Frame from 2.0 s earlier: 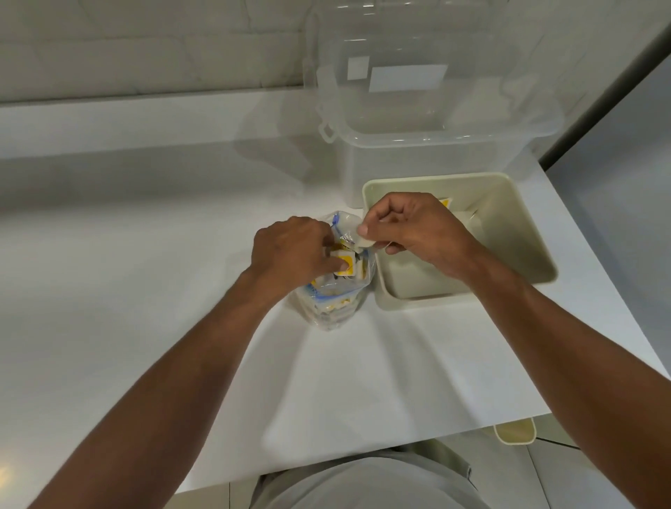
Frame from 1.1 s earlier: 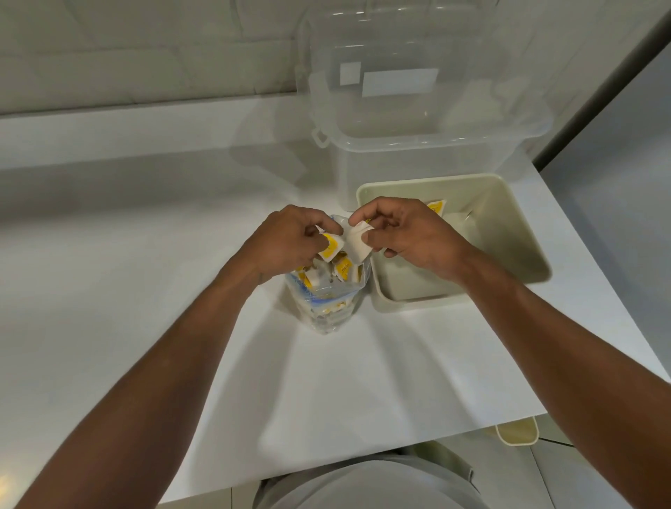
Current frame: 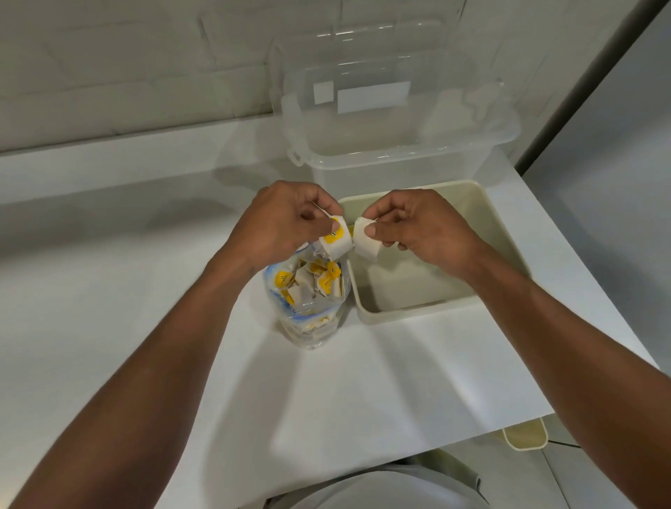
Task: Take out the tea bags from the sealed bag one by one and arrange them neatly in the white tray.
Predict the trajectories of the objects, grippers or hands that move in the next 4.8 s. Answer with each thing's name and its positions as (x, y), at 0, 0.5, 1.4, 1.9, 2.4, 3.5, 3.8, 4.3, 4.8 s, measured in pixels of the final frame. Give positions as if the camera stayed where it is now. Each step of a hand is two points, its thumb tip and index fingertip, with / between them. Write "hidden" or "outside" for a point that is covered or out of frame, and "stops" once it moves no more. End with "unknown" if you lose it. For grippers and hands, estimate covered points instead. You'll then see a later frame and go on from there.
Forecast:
tea bag with yellow tag: (335, 237) (390, 216) (443, 217) (442, 219) (442, 217) (433, 214) stops
tea bag with yellow tag: (366, 238) (430, 215) (464, 212) (457, 214) stops
left hand: (337, 227)/(339, 216) (392, 203)/(404, 198) (440, 200)/(450, 195) (443, 201)/(444, 190) (438, 203)/(434, 194) (428, 244)/(426, 223) (426, 241)/(427, 220) (438, 238)/(429, 218) (396, 227)/(389, 213)
right hand: (366, 231)/(366, 218) (436, 208)/(433, 199) (482, 193)/(466, 192) (473, 207)/(473, 205) (467, 197)/(468, 204) (454, 232)/(451, 231) (456, 229)/(452, 226) (450, 220)/(443, 209) (402, 223)/(397, 219)

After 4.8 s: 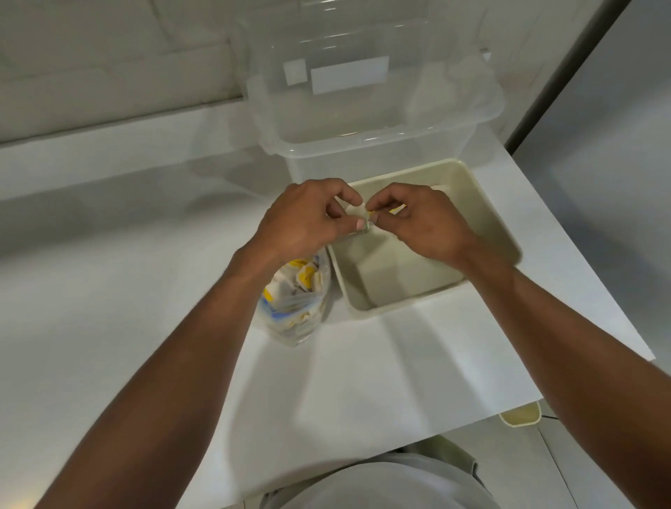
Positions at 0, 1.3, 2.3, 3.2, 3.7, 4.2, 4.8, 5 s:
tea bag with yellow tag: hidden (274, 282) (277, 277) (266, 257) (282, 250) (334, 223) (342, 229) (340, 242)
tea bag with yellow tag: hidden (295, 274) (301, 260) (297, 271) (322, 238) (364, 212) (366, 219) (366, 246)
left hand: (366, 219)/(360, 203) (269, 274)/(263, 273) (273, 278)/(265, 273) (285, 251)/(277, 243) (275, 243)/(293, 224) (334, 209)/(343, 207) (337, 206)/(348, 203) (336, 221)/(339, 217)
right hand: (375, 214)/(370, 209) (292, 263)/(287, 263) (295, 253)/(290, 247) (290, 263)/(290, 259) (318, 226)/(316, 223) (361, 210)/(365, 198) (374, 216)/(371, 212) (375, 238)/(371, 236)

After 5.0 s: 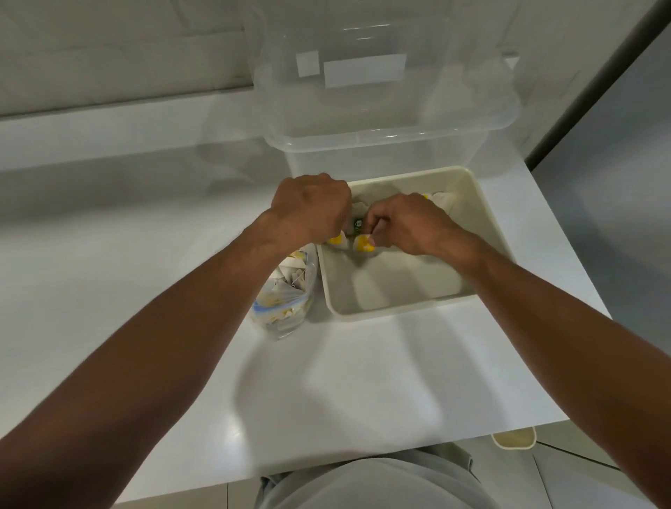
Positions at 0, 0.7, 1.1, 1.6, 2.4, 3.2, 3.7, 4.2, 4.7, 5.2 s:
tea bag with yellow tag: (337, 240) (338, 235) hidden hidden (329, 227) hidden hidden hidden hidden hidden
tea bag with yellow tag: (363, 247) (357, 228) (356, 226) (361, 227) hidden hidden hidden hidden hidden hidden
tea bag with yellow tag: hidden hidden hidden hidden hidden hidden hidden (273, 266) (287, 260) (262, 261)
tea bag with yellow tag: hidden hidden hidden hidden hidden (290, 268) (277, 244) (304, 244) stops
left hand: (334, 218)/(339, 214) (332, 197)/(335, 200) (331, 198)/(331, 199) (344, 215)/(338, 214) (324, 211)/(337, 206) (284, 262)/(285, 260) (280, 247)/(271, 230) (260, 253)/(267, 244) (279, 247)/(285, 244) (263, 245)/(261, 242)
right hand: (373, 240)/(369, 237) (369, 212)/(363, 207) (372, 205)/(372, 201) (371, 237)/(362, 234) (347, 228)/(348, 231) (296, 258)/(293, 254) (266, 266)/(280, 240) (306, 232)/(304, 234) (304, 234)/(305, 227) (305, 226)/(304, 224)

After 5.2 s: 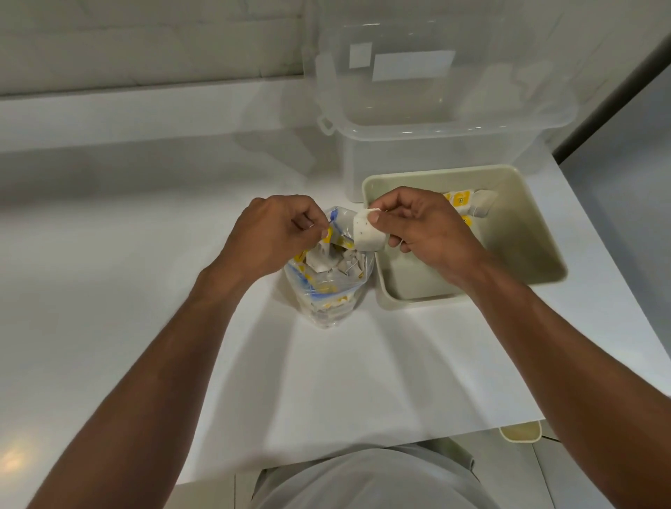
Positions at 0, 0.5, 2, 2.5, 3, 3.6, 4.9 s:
tea bag with yellow tag: (322, 248) (341, 223) (431, 219) (424, 220) (425, 211) (423, 204) (423, 204)
tea bag with yellow tag: (368, 231) (382, 225) (457, 221) (449, 223) (447, 212) (444, 212) hidden
left hand: (326, 232)/(325, 229) (336, 211)/(336, 209) (428, 206)/(431, 205) (429, 200)/(427, 197) (419, 189)/(415, 188) (409, 215)/(403, 212) (350, 225)/(352, 218)
right hand: (371, 214)/(370, 212) (384, 208)/(383, 207) (459, 215)/(458, 211) (459, 207)/(450, 206) (455, 197)/(454, 196) (452, 227)/(443, 226) (387, 219)/(386, 220)

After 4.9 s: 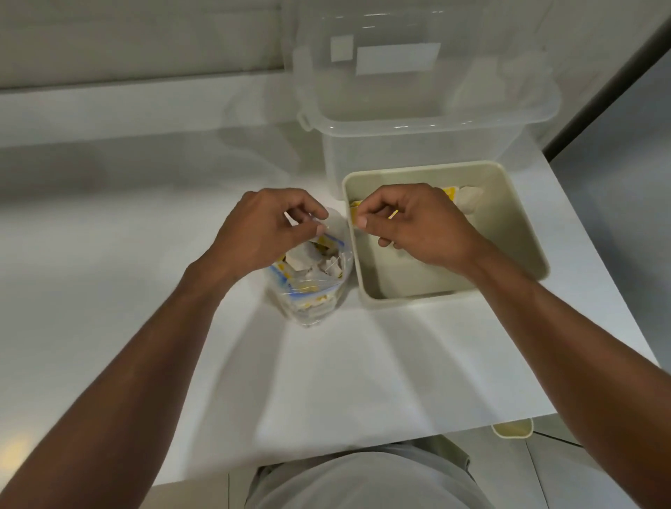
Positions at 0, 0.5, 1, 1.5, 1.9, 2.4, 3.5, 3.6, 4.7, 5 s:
tea bag with yellow tag: hidden (295, 259) (294, 264) (289, 236) (289, 226) (292, 235) (314, 222) (323, 218) (419, 193) (435, 207)
tea bag with yellow tag: hidden (324, 259) (320, 260) (320, 233) (330, 221) (339, 245) (351, 225) (363, 224) (480, 187) (474, 197)
left hand: (322, 225)/(325, 217) (277, 264)/(305, 248) (288, 260)/(305, 251) (278, 225)/(288, 220) (285, 209)/(300, 206) (295, 237)/(304, 224) (306, 214)/(311, 213) (316, 207)/(321, 208) (411, 183)/(420, 180) (425, 194)/(431, 192)
right hand: (358, 218)/(358, 220) (321, 252)/(314, 240) (321, 254)/(322, 249) (317, 228)/(308, 218) (324, 195)/(311, 199) (326, 221)/(325, 220) (346, 223)/(351, 216) (361, 214)/(362, 208) (488, 179)/(488, 174) (496, 179)/(488, 177)

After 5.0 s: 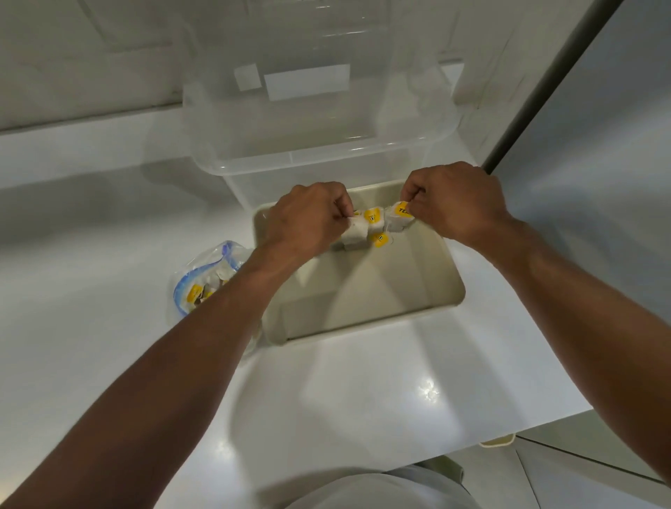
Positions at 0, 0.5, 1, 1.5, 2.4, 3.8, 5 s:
tea bag with yellow tag: (354, 231) (380, 234) (377, 224) stops
tea bag with yellow tag: (398, 216) (402, 230) (394, 224) (392, 217) (399, 223) stops
left hand: (344, 218)/(348, 217) (371, 219)/(377, 216) (366, 212)/(357, 211) (377, 237)/(362, 234) (371, 250)/(369, 236) (217, 282)/(222, 269) (206, 307)/(207, 300)
right hand: (413, 198)/(407, 196) (421, 214)/(409, 214) (414, 215)/(409, 214) (413, 216)/(408, 215) (397, 244)/(393, 245) (250, 276)/(252, 274) (217, 300)/(219, 283)

